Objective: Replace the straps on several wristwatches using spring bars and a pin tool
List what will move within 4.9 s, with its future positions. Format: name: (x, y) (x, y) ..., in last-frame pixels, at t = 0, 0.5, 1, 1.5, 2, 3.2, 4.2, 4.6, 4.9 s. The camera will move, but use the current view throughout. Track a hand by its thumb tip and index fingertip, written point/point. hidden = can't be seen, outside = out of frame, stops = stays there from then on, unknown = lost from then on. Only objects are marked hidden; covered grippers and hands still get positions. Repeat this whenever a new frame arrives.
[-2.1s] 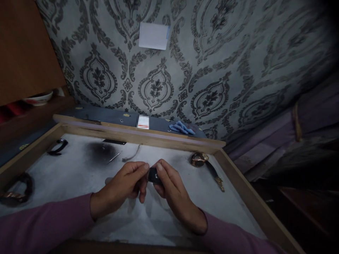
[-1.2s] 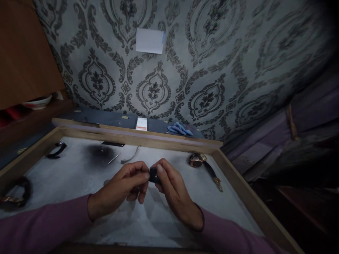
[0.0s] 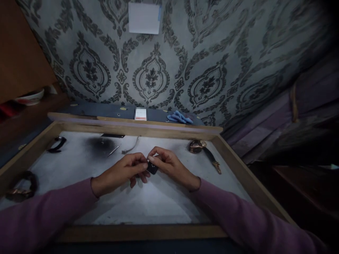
black square smartwatch body: (152, 168) (151, 165) (151, 165) (152, 171) (151, 168) (155, 170) (151, 162) stops
left hand: (152, 165)/(149, 168) (152, 167)/(147, 168) (153, 167)/(150, 168) (153, 171)/(151, 174) (153, 170)/(149, 172) (156, 172)/(154, 174) (153, 163)/(149, 167) (153, 169)/(150, 166) (152, 171)/(150, 166)
right hand: (148, 156)/(149, 161) (148, 168)/(147, 151) (153, 176)/(148, 158) (149, 163)/(154, 165) (155, 155)/(156, 167) (157, 146)/(156, 164) (153, 151)/(157, 166) (152, 153)/(157, 167) (151, 153)/(158, 167)

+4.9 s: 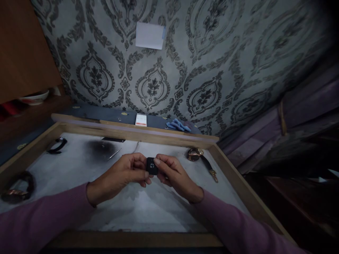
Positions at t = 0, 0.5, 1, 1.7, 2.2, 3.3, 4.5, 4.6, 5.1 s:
black square smartwatch body: (152, 166) (152, 164) (156, 181) (155, 181) (155, 181) (158, 182) (155, 172) (154, 170) (153, 165)
grey watch strap half: hidden hidden (125, 181) (131, 181) (135, 181) (146, 162) (137, 164) stops
left hand: (153, 175)/(151, 171) (154, 174)/(148, 168) (139, 155)/(128, 162) (147, 148)/(171, 163) (132, 183)/(136, 177) (152, 161)/(145, 167) (144, 164)/(137, 174) (144, 164)/(138, 173) (143, 162)/(136, 172)
right hand: (153, 158)/(158, 172) (155, 157)/(157, 166) (154, 175)/(162, 181) (157, 181)/(143, 155) (151, 187)/(159, 178) (154, 166)/(158, 174) (152, 175)/(151, 172) (152, 174)/(153, 172) (147, 166)/(145, 165)

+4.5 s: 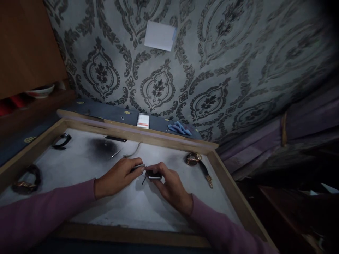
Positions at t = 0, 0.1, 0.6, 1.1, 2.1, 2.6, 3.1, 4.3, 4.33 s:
grey watch strap half: (138, 167) (139, 166) (139, 165) (139, 164) (141, 169) (144, 172) (146, 171) stops
left hand: (145, 168)/(137, 175) (144, 167)/(138, 175) (144, 165)/(137, 174) (144, 166)/(137, 174) (144, 172)/(139, 176) (146, 178)/(142, 178) (148, 178)/(144, 179) (150, 171)/(145, 182) (150, 172)/(145, 182)
right hand: (152, 178)/(151, 175) (151, 176)/(152, 176) (147, 170)/(145, 168) (151, 172)/(143, 168) (153, 163)/(146, 175) (153, 166)/(148, 173) (155, 162)/(150, 170) (153, 161)/(152, 174) (153, 161)/(151, 174)

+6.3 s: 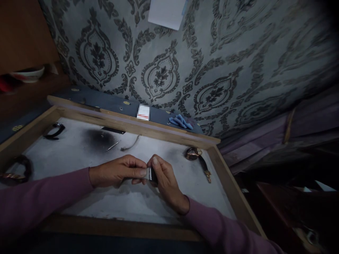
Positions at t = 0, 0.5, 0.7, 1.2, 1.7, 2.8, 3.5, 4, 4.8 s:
black square smartwatch body: (154, 174) (157, 164) (146, 178) (150, 174) (164, 158) (157, 152) (162, 151) (153, 156) (152, 157)
grey watch strap half: (147, 174) (121, 147) (100, 123) (109, 136) (117, 138) (130, 143) (144, 156) (135, 164) (141, 162)
left hand: (151, 174)/(144, 187) (137, 140)/(131, 150) (118, 114)/(111, 123) (124, 129)/(114, 138) (111, 145)/(110, 144) (142, 146)/(132, 147) (156, 153)/(145, 156) (149, 157)/(140, 160) (152, 160)/(140, 160)
right hand: (153, 157)/(149, 172) (155, 149)/(153, 163) (138, 165)/(146, 177) (142, 163)/(152, 175) (161, 147)/(157, 158) (156, 143)/(157, 150) (148, 153)/(154, 149) (145, 158)/(149, 159) (145, 159)/(150, 160)

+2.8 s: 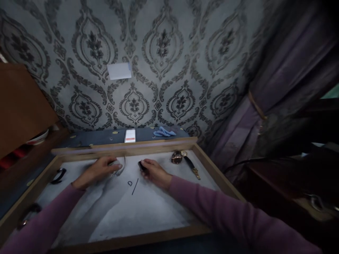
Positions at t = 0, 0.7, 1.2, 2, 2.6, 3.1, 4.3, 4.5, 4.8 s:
black square smartwatch body: (142, 167) (142, 164) (138, 171) (138, 172) (138, 172) (137, 170) (143, 182) stops
grey watch strap half: (114, 165) (124, 172) (120, 181) (124, 177) (129, 174) (127, 173) (134, 181) stops
left hand: (123, 165)/(118, 169) (131, 166)/(128, 172) (127, 171)/(126, 177) (128, 172)/(125, 177) (131, 172)/(127, 180) (127, 170)/(128, 179) (135, 179)/(132, 190) (134, 177)/(131, 187) (133, 177)/(131, 187)
right hand: (138, 159)/(142, 165) (129, 168)/(136, 165) (133, 175)/(136, 175) (133, 175)/(137, 175) (133, 179)/(136, 175) (128, 179)/(137, 174) (137, 190)/(139, 184) (130, 189)/(137, 183) (130, 188)/(135, 185)

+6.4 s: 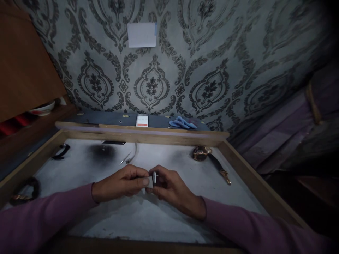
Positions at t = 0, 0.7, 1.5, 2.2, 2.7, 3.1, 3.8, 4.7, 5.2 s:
right hand: (146, 189)/(148, 181) (147, 193)/(142, 180) (150, 194)/(144, 177) (150, 195)/(144, 177) (150, 197)/(142, 181) (151, 197)/(142, 180) (152, 196)/(142, 178) (150, 191)/(145, 173) (150, 192)/(145, 175)

